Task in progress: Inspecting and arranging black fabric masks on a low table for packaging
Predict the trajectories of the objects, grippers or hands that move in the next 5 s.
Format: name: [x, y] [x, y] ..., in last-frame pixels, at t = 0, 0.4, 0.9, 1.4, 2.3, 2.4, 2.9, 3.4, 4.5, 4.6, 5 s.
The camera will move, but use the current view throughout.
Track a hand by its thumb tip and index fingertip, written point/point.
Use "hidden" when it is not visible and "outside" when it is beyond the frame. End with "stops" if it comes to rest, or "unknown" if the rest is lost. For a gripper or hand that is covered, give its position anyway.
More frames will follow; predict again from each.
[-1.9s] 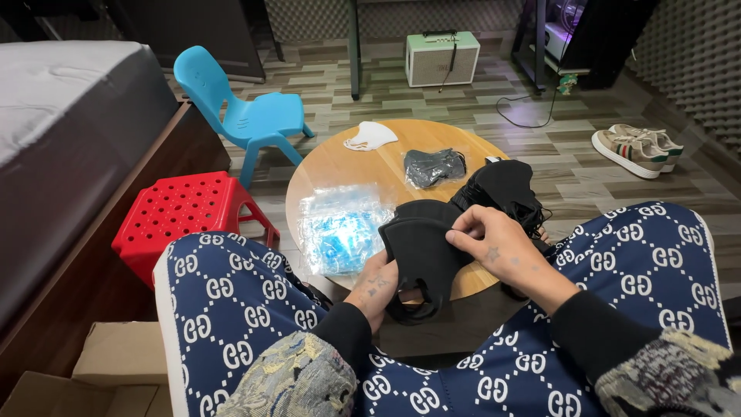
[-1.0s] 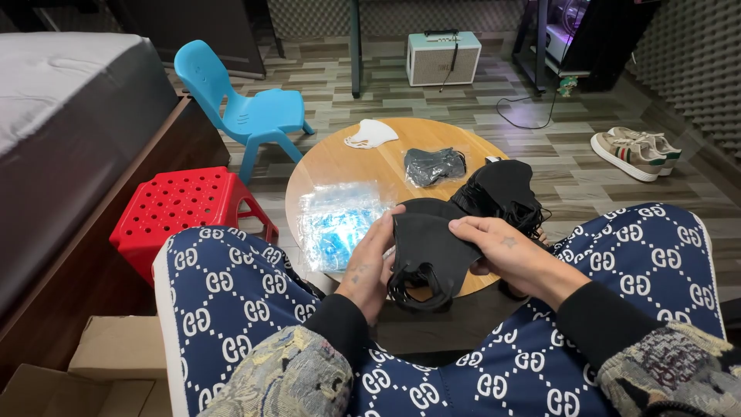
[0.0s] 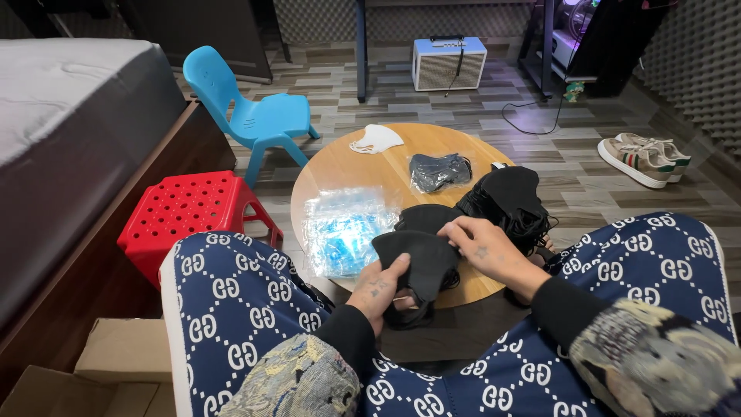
stack of black fabric masks: [417, 261] [410, 259] [410, 260] [404, 251] [421, 261] [423, 262] [432, 260] [437, 258] [408, 258] stops
black fabric mask: hidden hidden [435, 224] [466, 221] [430, 255] [430, 256] hidden hidden hidden hidden hidden
left hand: [409, 250]/[404, 263] [402, 248]/[393, 258] [401, 249]/[392, 260] [398, 240]/[387, 250] [421, 239]/[418, 253] [423, 236]/[421, 253] [416, 235]/[418, 250] [394, 225]/[410, 222] [400, 245]/[390, 257] stops
right hand: [449, 229]/[444, 238] [448, 243]/[451, 213] [457, 235]/[466, 213] [498, 214]/[496, 206] [458, 243]/[462, 241] [458, 242]/[462, 240] [451, 235]/[448, 231] [453, 233]/[438, 249] [450, 245]/[452, 220] [451, 249]/[454, 219] [452, 243]/[462, 214]

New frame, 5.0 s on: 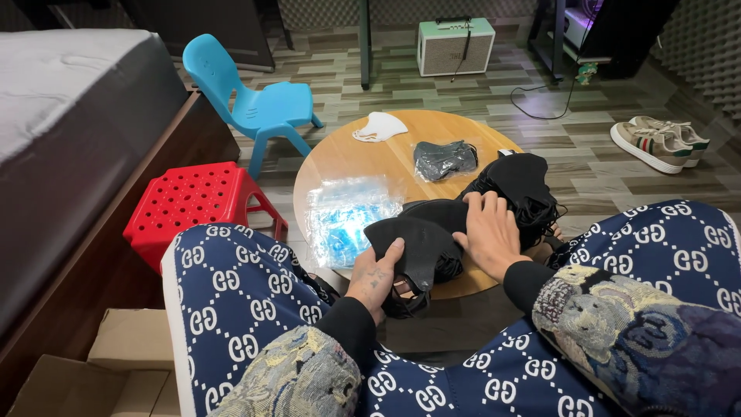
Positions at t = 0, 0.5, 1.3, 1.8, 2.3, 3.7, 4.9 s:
stack of black fabric masks: [413, 248] [409, 239] [426, 243] [430, 246] [441, 250] [414, 243] [405, 234]
black fabric mask: [440, 215] [463, 226] [438, 240] [435, 241] hidden hidden hidden
left hand: [402, 236]/[392, 246] [402, 227]/[394, 239] [416, 226]/[409, 233] [416, 219]/[418, 237] [425, 225]/[420, 232] [399, 239]/[391, 248] [400, 232]/[392, 241]
right hand: [459, 232]/[470, 203] [497, 212]/[496, 202] [478, 229]/[478, 227] [466, 229]/[470, 227] [456, 218]/[454, 222] [461, 222]/[462, 211] [500, 197]/[501, 188]

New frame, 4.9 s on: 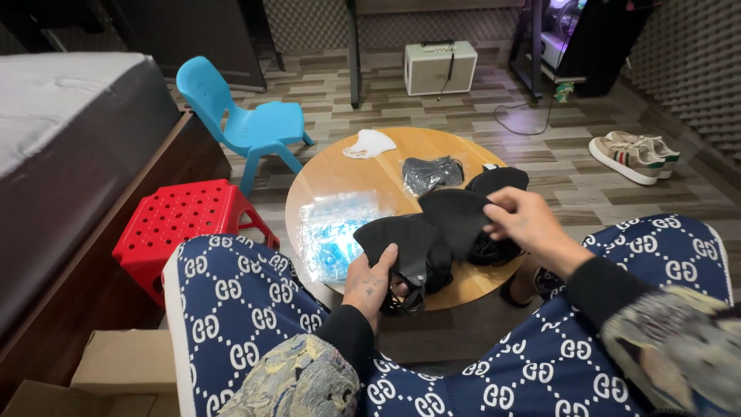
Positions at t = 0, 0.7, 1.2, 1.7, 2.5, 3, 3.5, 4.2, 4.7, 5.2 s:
stack of black fabric masks: [399, 246] [417, 251] [430, 256] [437, 259] [441, 265] [439, 257] [439, 259] [458, 240] [457, 251] [484, 213]
clear plastic bag: hidden hidden hidden hidden hidden [347, 232] [346, 234] [384, 212] [407, 223] [408, 253]
black fabric mask: [456, 217] [427, 254] [431, 251] hidden hidden hidden hidden hidden hidden hidden
left hand: [395, 243]/[387, 253] [414, 245]/[399, 243] [402, 208]/[409, 233] [428, 226]/[415, 236] [418, 245]/[412, 230] [359, 240]/[346, 235] [335, 256]/[317, 261] [385, 215]/[374, 201] [398, 207]/[388, 214] [405, 243]/[396, 242]
right hand: [490, 208]/[490, 199] [456, 239]/[459, 238] [453, 237]/[462, 236] [447, 232]/[445, 228] [451, 235]/[448, 237] [445, 248]/[450, 252] [445, 251]/[447, 257] [465, 226]/[457, 236] [462, 242]/[473, 245] [487, 207]/[486, 192]

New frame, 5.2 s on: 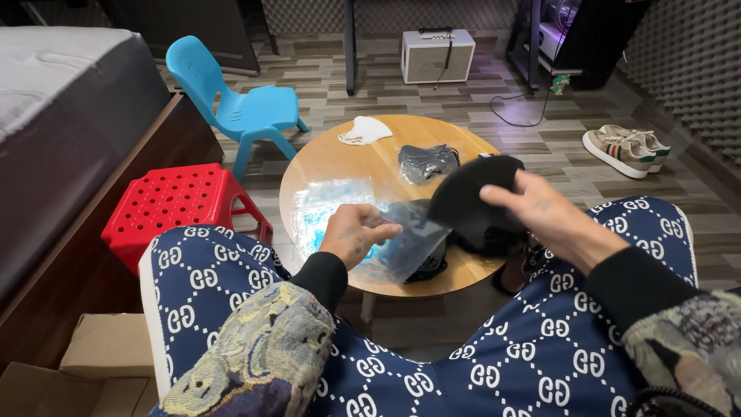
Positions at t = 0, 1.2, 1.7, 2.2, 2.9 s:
stack of black fabric masks: [477, 200] [450, 227] [432, 255] [438, 225] [420, 221]
clear plastic bag: [399, 240] [412, 250] [423, 257] [435, 225] [420, 218]
left hand: [397, 230]/[387, 229] [427, 229]/[413, 214] [443, 232]/[435, 213] [415, 218]/[403, 213] [408, 202]/[394, 205]
right hand: [480, 194]/[480, 180] [456, 224]/[447, 209] [445, 242]/[434, 237] [458, 213]/[453, 216] [471, 202]/[460, 210]

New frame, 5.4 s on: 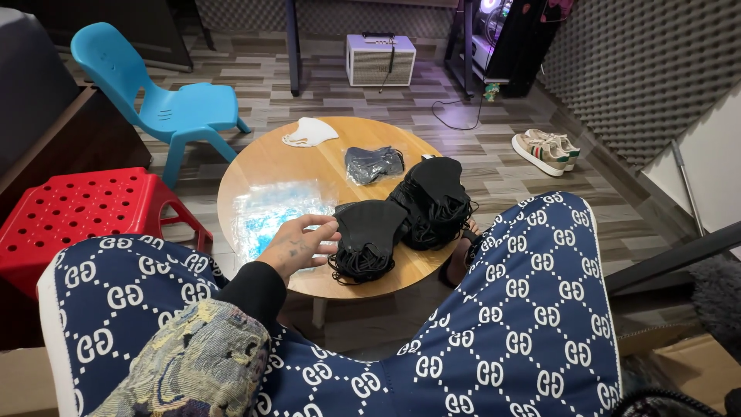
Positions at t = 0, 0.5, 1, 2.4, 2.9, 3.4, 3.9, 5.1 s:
black fabric mask: [370, 225] [370, 225] [370, 225] [370, 225] [365, 231] [338, 245] [341, 250] [336, 240]
black fabric mask: hidden hidden hidden hidden hidden [371, 218] [371, 218] [403, 207]
left hand: [334, 223]/[331, 224] [337, 225]/[333, 225] [338, 228]/[336, 227] [327, 246]/[331, 247] [358, 214]/[344, 222] [330, 230]/[320, 243] [336, 235]/[327, 249] [326, 219]/[320, 235]

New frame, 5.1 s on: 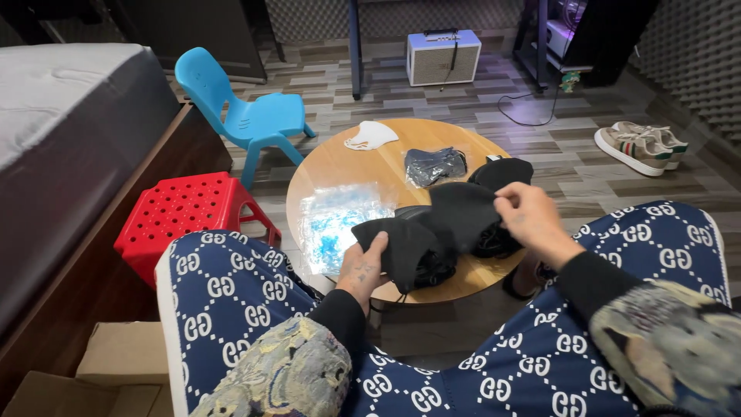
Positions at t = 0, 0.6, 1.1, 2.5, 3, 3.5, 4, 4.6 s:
black fabric mask: [396, 246] [408, 254] [420, 254] [406, 252] [408, 253] [406, 255] [400, 245] [410, 252]
black fabric mask: [462, 213] [422, 252] [423, 252] hidden hidden hidden hidden hidden
black fabric mask: hidden hidden hidden [428, 220] [428, 220] [433, 222] [468, 248] [426, 257]
left hand: [388, 225]/[379, 240] [393, 219]/[395, 239] [384, 203]/[397, 228] [392, 241]/[388, 251] [396, 240]/[389, 250] [396, 239]/[388, 249] [391, 232]/[387, 244] [398, 231]/[394, 248]
right hand: [499, 203]/[495, 201] [457, 244]/[458, 243] [451, 240]/[457, 236] [450, 229]/[449, 224] [450, 238]/[459, 209] [459, 226]/[469, 214] [494, 222]/[486, 226] [458, 240]/[451, 237]

